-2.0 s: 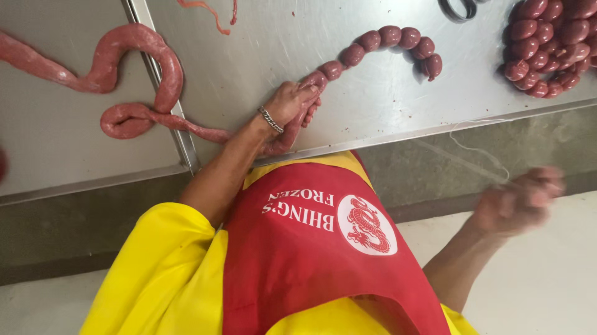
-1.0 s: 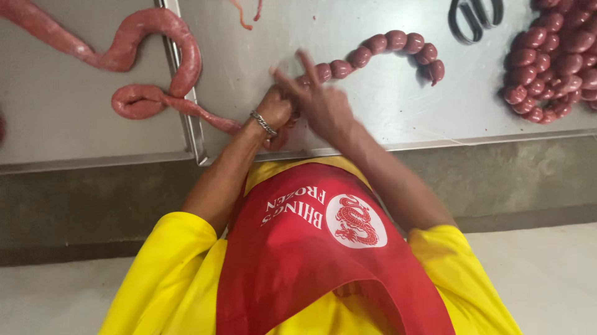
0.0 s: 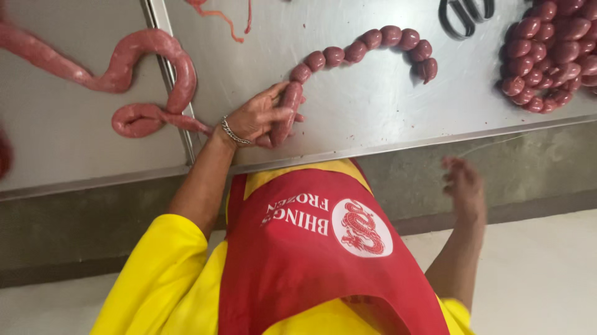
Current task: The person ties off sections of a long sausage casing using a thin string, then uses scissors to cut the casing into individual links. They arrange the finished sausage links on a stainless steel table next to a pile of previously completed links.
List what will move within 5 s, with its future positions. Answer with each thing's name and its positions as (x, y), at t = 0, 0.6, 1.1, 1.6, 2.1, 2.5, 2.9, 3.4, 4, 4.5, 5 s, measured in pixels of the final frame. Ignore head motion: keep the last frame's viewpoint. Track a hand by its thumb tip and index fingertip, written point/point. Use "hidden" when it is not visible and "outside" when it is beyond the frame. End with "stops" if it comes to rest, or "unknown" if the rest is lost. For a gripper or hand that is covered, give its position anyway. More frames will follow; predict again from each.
long stuffed sausage casing: (184, 79) (179, 71) (181, 75) (183, 67) (181, 71) (174, 61) (185, 69) (164, 82) (158, 114) (164, 136) (170, 144)
chain of tied sausage links: (373, 39) (346, 38) (352, 31) (355, 26) (342, 28) (346, 18) (354, 30) (326, 28) (350, 73) (353, 86) (334, 62)
thin white string: (476, 149) (438, 129) (404, 181) (414, 161) (430, 129) (436, 163) (325, 131) (361, 132) (433, 134) (347, 94) (406, 148)
left hand: (285, 95)/(295, 84) (281, 91)/(283, 109) (271, 83)/(276, 96) (277, 107)/(276, 103) (276, 95)/(277, 111) (261, 90)/(265, 99) (272, 124)/(267, 99) (276, 117)/(277, 120) (282, 119)/(290, 120) (283, 131)/(279, 127) (285, 127)/(285, 113)
right hand: (452, 161)/(445, 161) (350, 138)/(346, 114) (417, 201)/(414, 193) (421, 89)/(442, 55) (354, 132)/(349, 120) (408, 203)/(403, 198) (433, 175)/(428, 172) (395, 47)/(417, 4) (329, 104)/(312, 56) (362, 112)/(358, 44) (296, 151)/(248, 136)

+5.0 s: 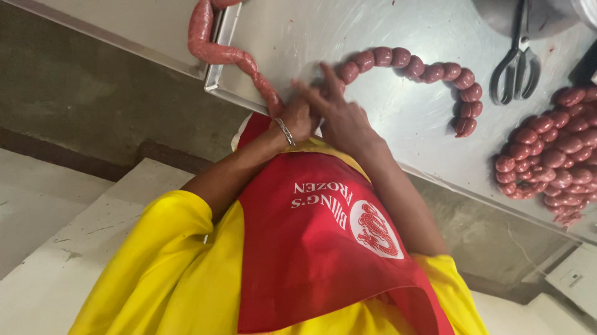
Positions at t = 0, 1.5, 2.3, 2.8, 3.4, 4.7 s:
long stuffed sausage casing: (201, 42) outside outside outside outside outside
chain of tied sausage links: (414, 67) (414, 36) (430, 50) (430, 57) (441, 60) (433, 50)
thin white string: (438, 180) (391, 180) (471, 168) (432, 193) (345, 111) (382, 209)
left hand: (330, 99)/(333, 85) (317, 64)/(310, 72) (330, 79)/(326, 86) (325, 65)/(318, 75) (331, 76)/(328, 93) (326, 75)/(329, 72)
right hand: (328, 127)/(297, 86) (410, 213)/(402, 212) (347, 75)/(337, 41) (413, 210)/(403, 208) (444, 190)/(453, 178) (412, 257)/(401, 256)

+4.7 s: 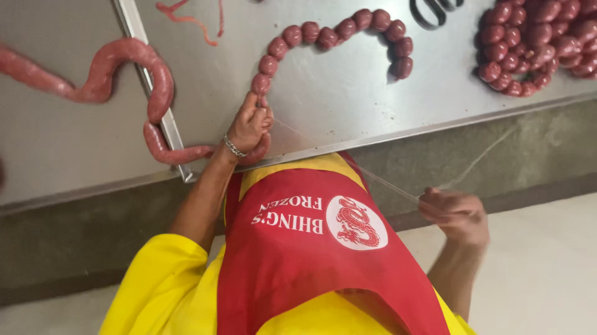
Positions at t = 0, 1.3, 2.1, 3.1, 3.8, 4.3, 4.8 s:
long stuffed sausage casing: (160, 100) (164, 79) (157, 93) (205, 75) (230, 93) (251, 87) (262, 87)
chain of tied sausage links: (326, 37) (336, 41) (323, 36) (374, 30) (415, 59) outside outside
thin white string: (382, 182) (329, 111) (452, 98) hidden hidden (391, 116) (414, 120)
black-handled scissors: (434, 7) (442, 44) (298, 125) (474, 40) (555, 45) stops
left hand: (265, 113)/(265, 110) (264, 104)/(272, 103) (257, 92)/(264, 99) (336, 110)/(336, 115) (335, 108)/(339, 101) (344, 107)/(345, 104) (352, 106)/(352, 106)
right hand: (437, 209)/(427, 214) (436, 79)/(429, 63) (321, 149)/(313, 140) (459, 58)/(471, 59) (399, 71)/(391, 54) outside outside

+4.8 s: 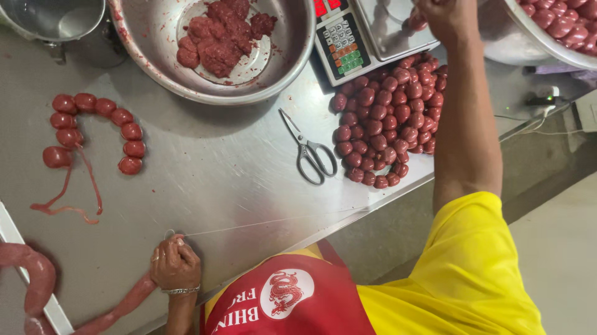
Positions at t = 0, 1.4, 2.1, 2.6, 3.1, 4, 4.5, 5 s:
long stuffed sausage casing: (42, 279) (43, 269) (47, 269) (42, 279) (35, 276) (60, 257) (34, 246) (42, 265)
chain of tied sausage links: (417, 19) (392, 27) outside hidden hidden hidden hidden hidden
thin white string: (252, 224) (251, 219) (252, 222) (233, 223) (230, 221) (203, 245) (237, 263) (186, 259)
left hand: (177, 240)/(180, 239) (174, 232)/(178, 230) (175, 235)/(177, 232) (171, 237)/(172, 231) (168, 236)/(176, 232) (166, 255)/(174, 251) (171, 235)/(177, 238) (187, 240)/(188, 234)
right hand: outside (351, 101)/(356, 87) outside unknown

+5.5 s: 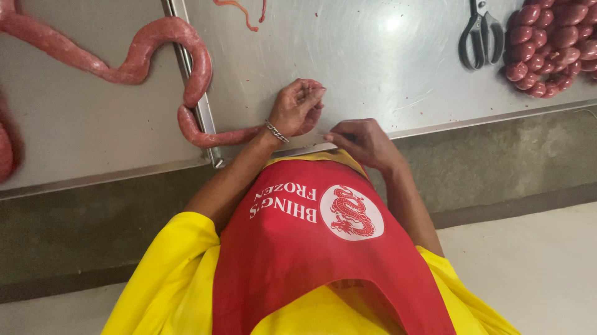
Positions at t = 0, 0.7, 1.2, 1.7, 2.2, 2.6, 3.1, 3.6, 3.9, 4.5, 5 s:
long stuffed sausage casing: (201, 65) (170, 66) (170, 66) (170, 66) (170, 66) (170, 66) (170, 66) (158, 86) (168, 79) (174, 75) (167, 81)
thin white string: (325, 128) (392, 111) (369, 105) (415, 126) (391, 111) (376, 90) (361, 102) (384, 129) (345, 133) (337, 125) (339, 83)
left hand: (320, 94)/(320, 89) (376, 128)/(382, 111) (353, 125)/(349, 83) (366, 122)/(364, 125) (364, 92)/(368, 102) (368, 96)/(376, 104) (348, 99)/(353, 99) (303, 121)/(289, 99) (278, 123)/(266, 112) (272, 128)/(267, 110) (289, 105)/(277, 89)
right hand: (330, 138)/(333, 141) (406, 114)/(399, 109) (400, 108)/(390, 108) (445, 117)/(459, 107) (412, 114)/(402, 123) (394, 92)/(377, 72) (379, 106)/(378, 105) (388, 70)/(403, 19) (307, 109)/(296, 57) (299, 105)/(291, 100) (291, 106)/(285, 97)

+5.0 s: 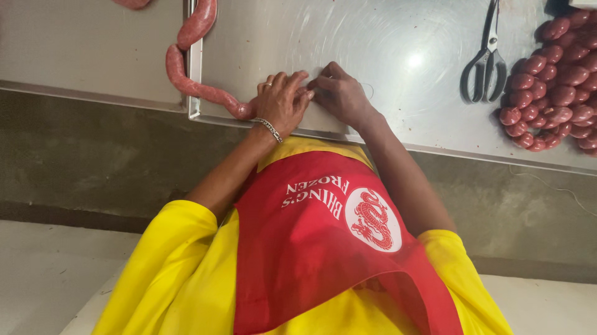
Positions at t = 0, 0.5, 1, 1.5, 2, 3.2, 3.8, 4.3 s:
long stuffed sausage casing: (198, 26) (196, 27) (194, 13) outside (205, 3) (212, 26) (205, 23) (216, 20)
thin white string: (368, 91) (317, 89) (364, 115) (372, 131) (348, 112) (447, 169) (344, 127) (446, 172)
left hand: (311, 96)/(305, 76) (311, 98)/(313, 95) (314, 117)/(320, 122) (305, 84)/(313, 83) (346, 108)/(350, 106) (345, 125)/(349, 117) (329, 110)/(335, 106) (326, 102)/(336, 87)
right hand: (314, 98)/(311, 87) (322, 97)/(323, 87) (387, 103)/(382, 102) (423, 162)/(419, 160) (342, 135)/(349, 136) (345, 135)/(343, 128) (356, 138)/(351, 146) (495, 169)/(483, 172)

